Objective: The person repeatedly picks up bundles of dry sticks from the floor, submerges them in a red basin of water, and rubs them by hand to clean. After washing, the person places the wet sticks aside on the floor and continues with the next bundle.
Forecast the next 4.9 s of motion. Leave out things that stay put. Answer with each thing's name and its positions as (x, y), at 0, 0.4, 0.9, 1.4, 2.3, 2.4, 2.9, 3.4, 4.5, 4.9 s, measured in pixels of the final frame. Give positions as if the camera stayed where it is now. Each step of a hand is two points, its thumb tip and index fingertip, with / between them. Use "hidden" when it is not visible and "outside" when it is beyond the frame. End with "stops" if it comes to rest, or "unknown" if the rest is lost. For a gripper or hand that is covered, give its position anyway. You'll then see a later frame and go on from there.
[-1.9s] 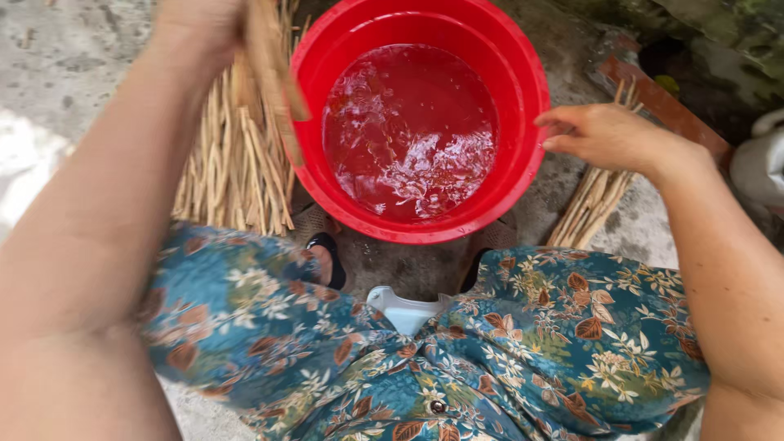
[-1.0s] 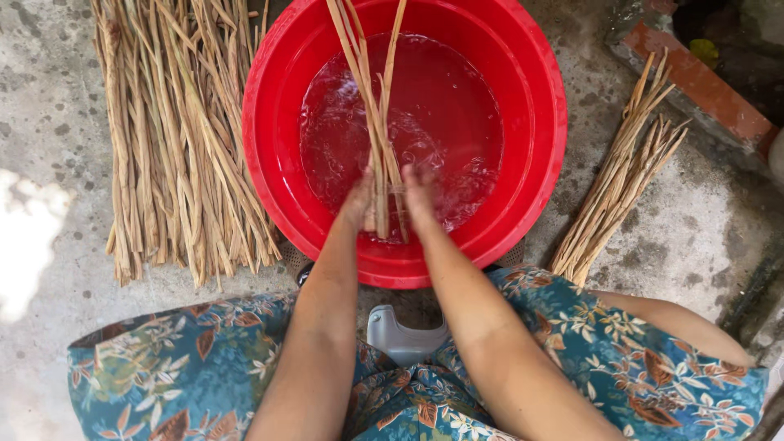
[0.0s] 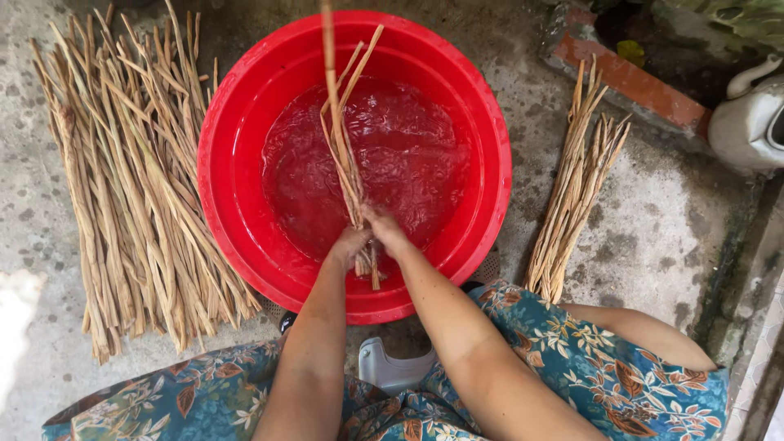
small bundle of dry tan sticks: (343, 153) (325, 140) (381, 140) (341, 210) (270, 155) (321, 158) (355, 220) (327, 171) (375, 205) (248, 120)
left hand: (376, 226)/(367, 228) (346, 204)/(328, 186) (411, 243)/(394, 226) (282, 250)/(286, 219) (242, 209)/(231, 199) (294, 239)/(293, 233) (284, 283)/(275, 278) (318, 245)/(311, 231) (342, 296)/(331, 284) (179, 186)/(192, 188)
right hand: (366, 205)/(366, 208) (418, 192)/(422, 197) (396, 182)/(393, 186) (422, 152)/(389, 164) (395, 152)/(372, 172) (324, 175)/(315, 178) (451, 161)/(443, 154) (314, 172)/(307, 176) (410, 155)/(395, 162) (426, 149)/(396, 167)

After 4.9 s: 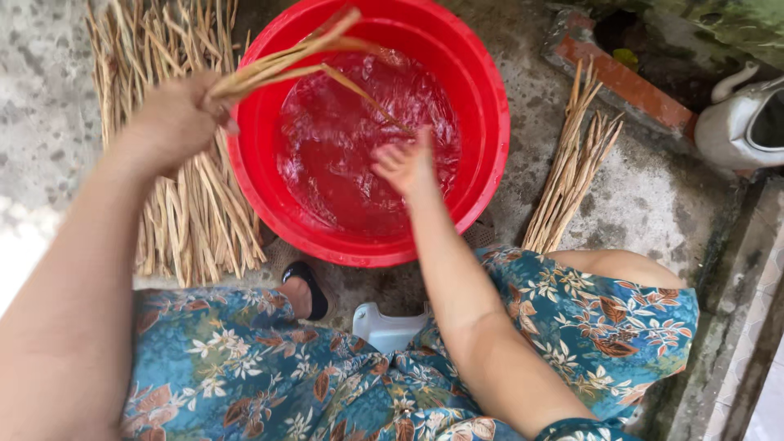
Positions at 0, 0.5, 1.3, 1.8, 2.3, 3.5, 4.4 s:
small bundle of dry tan sticks: (282, 66) (391, 181) (366, 165) (293, 59) (334, 127) (318, 140) (297, 133)
left hand: (220, 104)/(227, 113) (348, 225)/(340, 219) (340, 223)/(328, 219) (258, 121)/(263, 108) (345, 200)/(344, 201) (364, 188)/(368, 190) (331, 157)/(341, 164)
right hand: (430, 127)/(401, 146) (410, 142)/(402, 138) (369, 136)/(357, 139) (458, 147)/(448, 154) (342, 177)/(344, 169) (365, 182)/(365, 180) (330, 182)/(333, 168)

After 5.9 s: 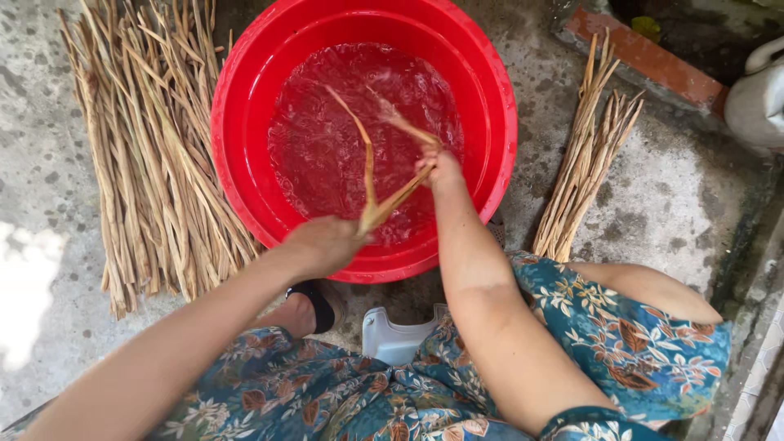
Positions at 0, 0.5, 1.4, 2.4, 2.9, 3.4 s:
small bundle of dry tan sticks: (394, 196) (332, 142) (368, 178) (363, 161) (344, 121) (344, 127)
left hand: (368, 240)/(350, 243) (326, 229)/(320, 228) (352, 240)/(335, 239) (323, 197)/(319, 197) (353, 193)/(353, 193) (376, 202)/(381, 209)
right hand: (437, 147)/(427, 145) (315, 162)/(309, 163) (362, 144)/(356, 148) (432, 122)/(417, 129) (352, 191)/(359, 175) (375, 167)/(383, 172)

